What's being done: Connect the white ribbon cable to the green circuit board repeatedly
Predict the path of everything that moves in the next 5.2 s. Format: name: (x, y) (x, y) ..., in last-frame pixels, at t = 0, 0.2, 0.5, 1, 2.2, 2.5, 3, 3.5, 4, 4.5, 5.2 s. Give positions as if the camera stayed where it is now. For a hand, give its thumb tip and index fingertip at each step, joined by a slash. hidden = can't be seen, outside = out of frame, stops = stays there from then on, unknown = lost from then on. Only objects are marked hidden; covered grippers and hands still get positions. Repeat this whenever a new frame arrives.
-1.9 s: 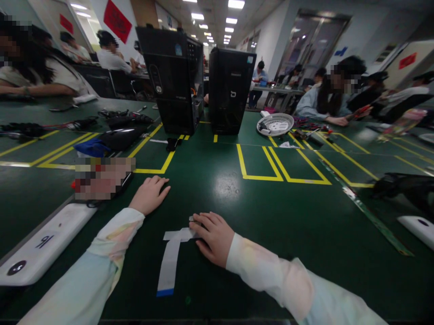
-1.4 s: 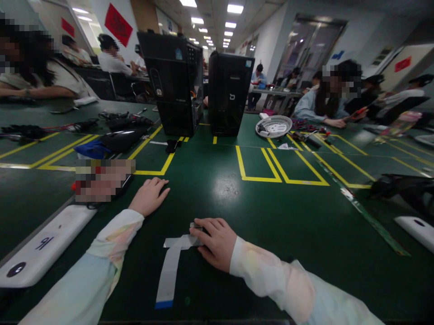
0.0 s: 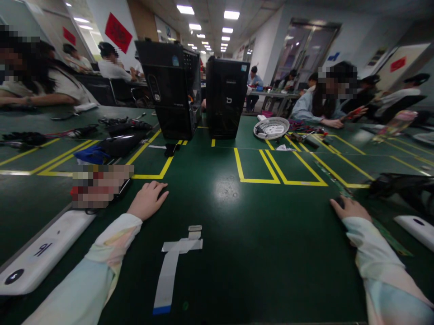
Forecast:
white ribbon cable: (171, 263) (171, 263) (171, 263) (171, 263) (171, 263) (171, 263) (171, 263) (171, 263) (171, 263) (188, 256) (214, 235)
long green circuit board: (350, 201) (349, 199) (349, 200) (329, 193) (272, 196) (247, 194) (216, 197) (201, 199) stops
left hand: (168, 192)/(168, 185) (168, 192)/(168, 185) (168, 192)/(168, 185) (168, 192)/(168, 185) (168, 193)/(168, 185) (167, 190)/(167, 185) (167, 189)/(166, 185) (168, 190)/(168, 185) (177, 213)/(184, 202) (210, 260)/(221, 239) (231, 237)/(232, 218)
right hand: (331, 198)/(339, 197) (331, 198)/(340, 196) (338, 196)/(350, 197) (323, 200)/(332, 195) (308, 216)/(314, 204) (291, 217)/(292, 201) (255, 212)/(261, 196) (238, 215)/(236, 199) (235, 216)/(229, 204) stops

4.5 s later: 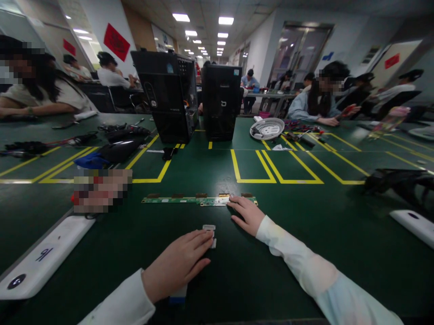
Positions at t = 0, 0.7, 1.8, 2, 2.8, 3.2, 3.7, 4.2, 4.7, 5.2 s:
white ribbon cable: (186, 257) (213, 237) (210, 236) (210, 236) (210, 234) (209, 233) (207, 233) (208, 233) (222, 238) (285, 240)
long green circuit board: (199, 200) (200, 201) (199, 202) (199, 202) (200, 202) (199, 202) (200, 202) (201, 202) (214, 204) (286, 212)
left hand: (208, 260)/(219, 240) (228, 237)/(230, 218) (225, 233)/(228, 217) (223, 232)/(227, 216) (222, 226)/(228, 214) (221, 225)/(228, 214) (180, 190)/(184, 185) (165, 189)/(165, 188) stops
right hand: (233, 216)/(227, 204) (234, 217)/(227, 205) (235, 219)/(228, 207) (235, 218)/(227, 207) (235, 220)/(227, 207) (235, 219)/(228, 206) (235, 219)/(228, 206) (228, 224)/(219, 211) (243, 233)/(233, 217) (310, 248)/(299, 230)

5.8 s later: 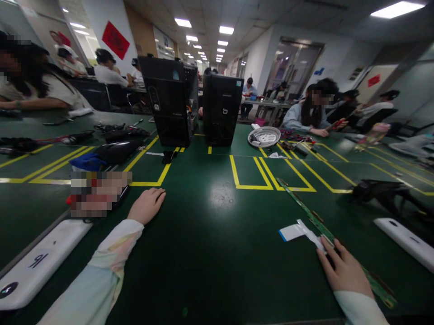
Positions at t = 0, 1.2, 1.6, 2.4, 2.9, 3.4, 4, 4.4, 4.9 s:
white ribbon cable: (298, 231) (314, 211) (313, 217) (312, 215) (312, 215) (269, 221) (185, 257) stops
long green circuit board: (321, 227) (341, 218) (339, 217) (339, 217) (339, 217) (339, 217) (339, 217) (339, 217) (332, 214)
right hand: (321, 250)/(323, 238) (325, 224)/(336, 224) (327, 224)/(335, 225) (327, 224)/(334, 224) (326, 227)/(333, 225) (286, 227)/(281, 214) (207, 247)/(198, 229) (258, 200)/(260, 189) (315, 205)/(323, 205)

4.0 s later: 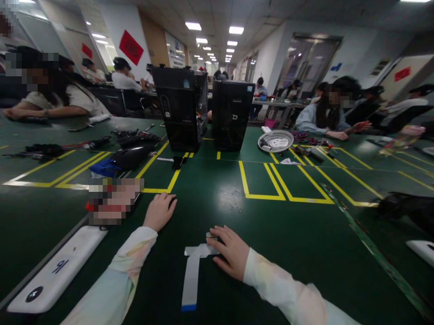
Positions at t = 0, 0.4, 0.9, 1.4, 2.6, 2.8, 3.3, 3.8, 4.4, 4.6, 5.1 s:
white ribbon cable: (193, 267) (194, 269) (194, 269) (194, 269) (196, 270) (209, 266) (219, 257) stops
long green circuit board: (361, 235) (361, 235) (354, 231) (294, 223) (225, 223) (214, 221) (210, 220) stops
left hand: (176, 200)/(176, 196) (176, 201)/(175, 195) (176, 201)/(176, 195) (176, 202)/(176, 195) (214, 275)/(224, 251) (231, 279)/(236, 252) (245, 266)/(239, 240) (247, 267)/(238, 238) (248, 271)/(238, 239) stops
right hand: (215, 261)/(207, 240) (269, 211)/(271, 199) (332, 219)/(343, 218) (283, 233)/(281, 215) (258, 250)/(252, 228) (244, 246)/(240, 225) (241, 242)/(236, 224) stops

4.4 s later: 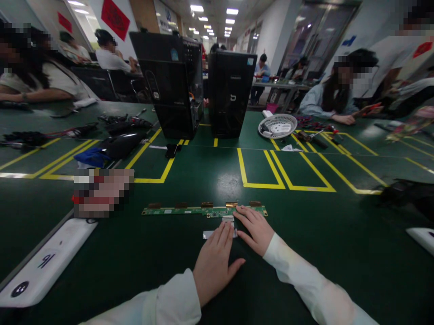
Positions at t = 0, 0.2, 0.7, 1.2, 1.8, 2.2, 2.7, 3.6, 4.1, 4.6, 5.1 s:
white ribbon cable: (214, 247) (215, 248) (214, 247) (215, 247) (214, 246) (213, 247) (213, 247) (265, 250) (309, 243) (323, 227) (333, 227)
long green circuit board: (205, 211) (205, 212) (205, 211) (205, 211) (204, 211) (205, 211) (205, 211) (266, 217) (327, 228) (353, 231) (363, 228)
left hand: (244, 260)/(235, 229) (245, 259)/(235, 229) (245, 260)/(235, 229) (244, 257)/(235, 228) (240, 254)/(236, 226) (210, 213)/(214, 205) (163, 197)/(165, 192) stops
right hand: (237, 231)/(233, 213) (238, 232)/(233, 214) (238, 231)/(233, 213) (237, 233)/(232, 214) (239, 232)/(233, 214) (240, 229)/(233, 213) (241, 228)/(234, 213) (286, 251)/(277, 231) (334, 259)/(329, 240) (340, 244)/(349, 237) unknown

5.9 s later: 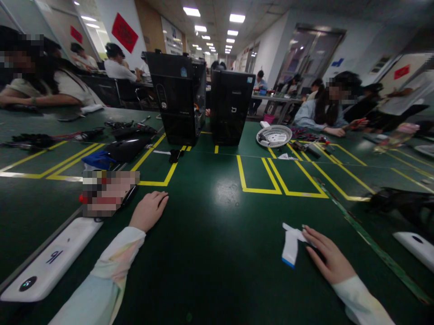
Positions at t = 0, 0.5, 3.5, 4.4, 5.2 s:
white ribbon cable: (292, 241) (168, 268) stops
long green circuit board: (359, 228) (359, 228) (297, 225) (220, 208) (219, 209)
left hand: (168, 198)/(169, 194) (167, 198)/(168, 194) (170, 201)/(169, 194) (169, 199)/(169, 194) (172, 232)/(181, 221)
right hand: (308, 249)/(301, 233) (187, 278)/(184, 246) (336, 247)/(335, 232) (248, 226)/(255, 211) (250, 217)/(244, 208)

